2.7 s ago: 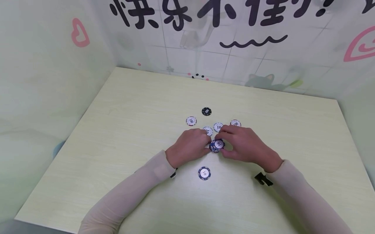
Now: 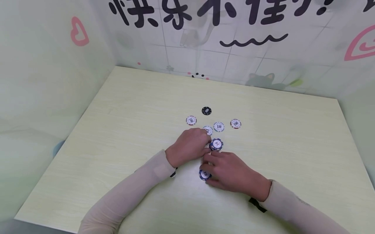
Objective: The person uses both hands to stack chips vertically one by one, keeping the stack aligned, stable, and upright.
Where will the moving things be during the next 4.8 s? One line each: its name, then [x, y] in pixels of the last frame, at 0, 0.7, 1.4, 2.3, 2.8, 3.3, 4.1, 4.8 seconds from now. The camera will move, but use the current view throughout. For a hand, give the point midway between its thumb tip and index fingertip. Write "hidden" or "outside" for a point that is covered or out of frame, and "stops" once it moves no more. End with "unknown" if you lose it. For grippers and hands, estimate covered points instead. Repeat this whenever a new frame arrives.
dark blue poker chip: [205, 174] [208, 175] [217, 166] [227, 150] [225, 145] [221, 143] stops
left hand: [202, 148] [202, 148] [206, 145] [207, 146] [207, 147] [207, 146] [206, 146] [188, 127]
right hand: [199, 174] [202, 173] [211, 165] [221, 151] [218, 147] [213, 145] [212, 145] [217, 143]

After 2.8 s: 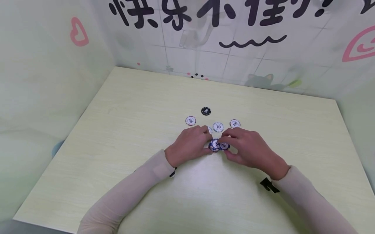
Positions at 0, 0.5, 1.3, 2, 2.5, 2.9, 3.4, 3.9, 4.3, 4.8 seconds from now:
white 100 poker chip: [190, 121] [190, 121] [190, 121] [190, 121] [192, 121] [192, 121] [192, 121] [192, 121] [200, 127] [206, 135]
left hand: [206, 147] [206, 147] [205, 146] [188, 127] [189, 123] [187, 122] [184, 123] [185, 122] [193, 127] [200, 136]

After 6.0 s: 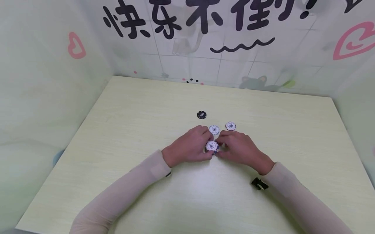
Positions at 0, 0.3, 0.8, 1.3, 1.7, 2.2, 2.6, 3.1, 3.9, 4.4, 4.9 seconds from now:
left hand: [205, 147] [206, 147] [200, 142] [196, 134] [197, 134] [194, 136] [193, 134] [194, 133] [194, 133] [196, 134] [200, 138]

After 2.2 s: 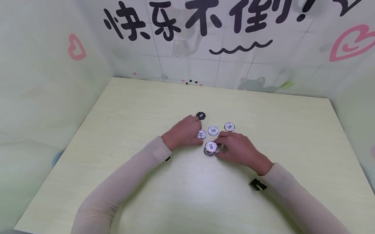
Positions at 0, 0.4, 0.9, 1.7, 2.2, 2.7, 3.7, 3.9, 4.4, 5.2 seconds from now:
white 10 poker chip: [201, 135] [200, 132] [200, 132] [200, 132] [202, 134] [205, 138] [211, 146] stops
left hand: [194, 137] [193, 134] [193, 133] [194, 134] [196, 135] [199, 139] [204, 147] [204, 147] [204, 147] [197, 128]

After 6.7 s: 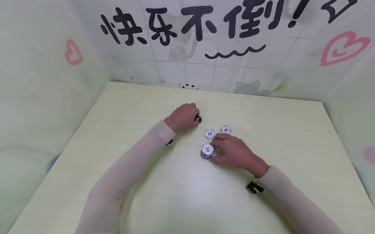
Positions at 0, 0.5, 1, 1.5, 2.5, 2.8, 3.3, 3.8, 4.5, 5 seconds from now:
black poker chip: [197, 119] [195, 122] [193, 124] [194, 129] [201, 140] [204, 145] [207, 150] [207, 152] [206, 149] [206, 149]
left hand: [191, 120] [187, 125] [186, 126] [188, 129] [197, 142] [198, 145] [202, 151] [202, 152] [196, 151] [196, 152]
right hand: [206, 153] [206, 154] [205, 154] [205, 154] [205, 154] [206, 155] [205, 155] [205, 156] [212, 145] [220, 131]

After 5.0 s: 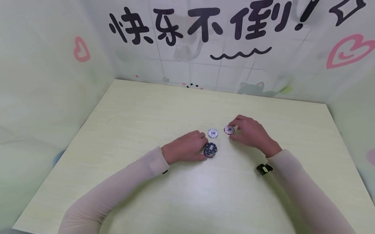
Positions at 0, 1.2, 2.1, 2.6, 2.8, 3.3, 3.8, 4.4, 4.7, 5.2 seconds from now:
white 100 poker chip: [229, 130] [228, 132] [230, 136] [230, 138] [229, 138] [226, 141] [223, 143] [215, 147] [211, 149] [209, 149]
right hand: [225, 132] [225, 134] [226, 137] [226, 138] [225, 139] [222, 142] [219, 143] [213, 147] [209, 149] [208, 149]

